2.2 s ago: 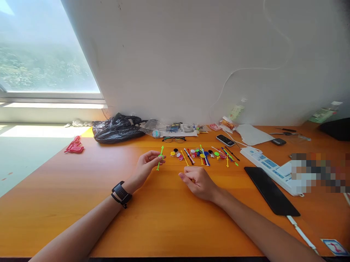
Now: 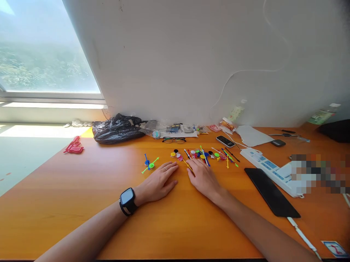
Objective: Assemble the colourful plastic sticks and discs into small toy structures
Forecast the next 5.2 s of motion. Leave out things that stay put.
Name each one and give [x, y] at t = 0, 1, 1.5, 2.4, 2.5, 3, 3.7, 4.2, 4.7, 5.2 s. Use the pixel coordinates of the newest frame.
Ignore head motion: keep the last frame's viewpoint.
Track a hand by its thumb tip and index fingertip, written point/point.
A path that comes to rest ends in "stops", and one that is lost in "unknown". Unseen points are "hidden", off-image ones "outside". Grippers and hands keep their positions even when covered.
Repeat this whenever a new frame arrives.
yellow plastic stick: [188, 164] hidden hidden [178, 169] [178, 168] [181, 157] [182, 157] [178, 163] stops
yellow plastic disc: [173, 154] [173, 154] [173, 154] [172, 167] [171, 167] [170, 172] [170, 171] [171, 171] stops
left hand: [176, 182]/[182, 168] [176, 181]/[181, 168] [173, 178]/[177, 172] [174, 178]/[173, 165] [175, 179]/[175, 166] [173, 175]/[172, 172] [176, 175]/[174, 169] [178, 175]/[169, 173] [180, 179]/[166, 175] [178, 176]/[175, 170]
right hand: [191, 168]/[186, 165] [183, 150]/[181, 152] [183, 150]/[181, 153] [181, 160]/[180, 164] [183, 162]/[182, 167] [189, 159]/[188, 167] [182, 165]/[184, 168] [180, 172]/[180, 173] [183, 166]/[184, 168] [183, 165]/[184, 168]

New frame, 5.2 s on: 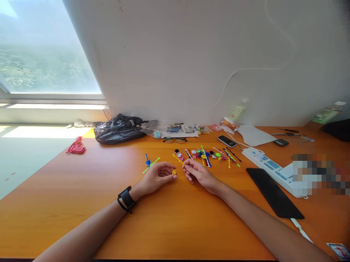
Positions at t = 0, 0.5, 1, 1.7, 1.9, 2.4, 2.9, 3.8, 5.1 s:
yellow plastic stick: [179, 161] [170, 173] [170, 172] [174, 171] [174, 171] [174, 172] [176, 169] [174, 167] [152, 152]
yellow plastic disc: [174, 172] [173, 171] [172, 169] [172, 170] [172, 170] [172, 171] [174, 168] [174, 167] [150, 150]
left hand: [179, 176]/[176, 171] [178, 176]/[177, 168] [177, 175]/[176, 166] [174, 172]/[176, 165] [174, 173]/[175, 167] [176, 176]/[175, 168] [176, 172]/[174, 167] [175, 170]/[173, 166] [153, 148]/[152, 152]
right hand: [184, 165]/[185, 168] [180, 172]/[180, 176] [182, 172]/[180, 175] [183, 173]/[179, 172] [183, 173]/[179, 173] [183, 171]/[180, 172] [185, 168]/[180, 160] [192, 159]/[190, 174] [189, 159]/[188, 177]

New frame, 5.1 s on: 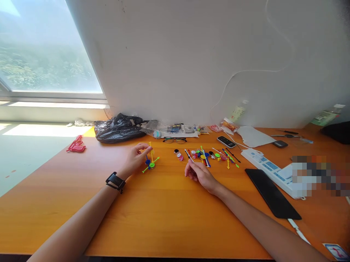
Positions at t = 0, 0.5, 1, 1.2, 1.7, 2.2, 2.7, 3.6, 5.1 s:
yellow plastic stick: [151, 151] [148, 150] [151, 150] [153, 149] [152, 155] [152, 155] [154, 156] [153, 158] [157, 159]
yellow plastic disc: [150, 149] [148, 149] [151, 149] [152, 149] [150, 155] hidden hidden [152, 159] [154, 160]
left hand: [153, 147]/[152, 151] [149, 145]/[148, 149] [148, 147]/[143, 144] [149, 147]/[146, 147] [148, 150]/[145, 151] [153, 156]/[154, 156] [154, 157]/[154, 158] [146, 152]/[151, 153] [143, 148]/[147, 149]

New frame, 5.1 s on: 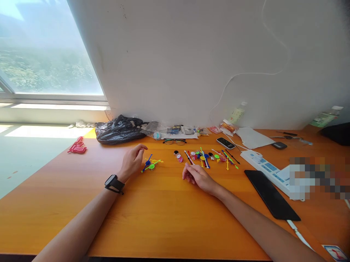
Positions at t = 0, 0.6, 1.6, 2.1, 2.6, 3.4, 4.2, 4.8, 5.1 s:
red plastic disc: hidden hidden hidden [177, 169] [177, 171] [173, 175] stops
red plastic stick: hidden hidden hidden [189, 155] [189, 155] [186, 157] [186, 156] [186, 162] [190, 161]
left hand: [143, 149]/[147, 151] [159, 167]/[162, 160] [160, 160]/[162, 156] [166, 169]/[172, 161] [174, 181]/[182, 176] [174, 177]/[178, 178] [174, 177]/[178, 178] [174, 180]/[175, 181] [175, 181]/[175, 178]
right hand: [185, 163]/[184, 180] [182, 172]/[179, 160] [179, 185]/[171, 182] [190, 165]/[188, 166] [188, 168]/[187, 169] [186, 170]/[184, 161] [186, 169]/[184, 157] [190, 164]/[183, 162] [188, 162]/[186, 162]

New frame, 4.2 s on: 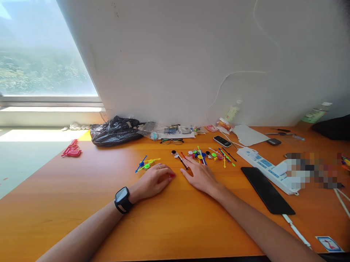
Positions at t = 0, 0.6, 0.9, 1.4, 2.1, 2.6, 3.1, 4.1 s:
red plastic stick: [183, 156] [184, 161] [187, 160] [174, 173] [174, 176] [174, 178] [174, 179] [172, 171]
left hand: [172, 177]/[176, 177] [172, 180]/[173, 181] [173, 181]/[173, 178] [177, 183]/[176, 173] [175, 178]/[175, 176] [173, 181]/[176, 179] [172, 183]/[175, 182] [171, 170]/[169, 170]
right hand: [184, 169]/[181, 157] [187, 163]/[180, 161] [185, 162]/[183, 162] [178, 172]/[177, 172] [175, 177]/[176, 180] [177, 180]/[174, 181] [177, 181]/[176, 182] [180, 171]/[177, 166]

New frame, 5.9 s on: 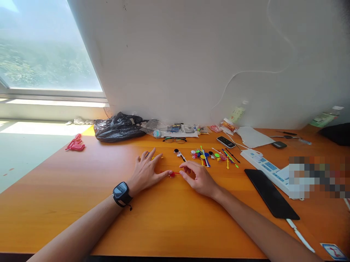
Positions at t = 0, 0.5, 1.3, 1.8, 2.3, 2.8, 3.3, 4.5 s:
green stick-and-disc toy: hidden hidden hidden hidden hidden hidden [156, 174] [158, 167]
red plastic disc: [172, 175] [173, 173] [172, 168] [171, 170] [164, 166] [162, 167] [162, 168] hidden
red plastic stick: [175, 174] [176, 174] [175, 167] [174, 165] [166, 164] [164, 165] [163, 167] hidden
left hand: [171, 173]/[165, 156] [173, 173]/[171, 167] [169, 170]/[162, 175] [172, 177]/[175, 166] [170, 171]/[169, 168] [165, 173]/[167, 161] [166, 177]/[167, 168] [166, 167]/[160, 168]
right hand: [182, 172]/[180, 170] [183, 170]/[181, 169] [185, 166]/[182, 164] [184, 169]/[180, 160] [183, 169]/[181, 158] [183, 170]/[181, 158] [183, 169]/[182, 154] [191, 163]/[180, 159]

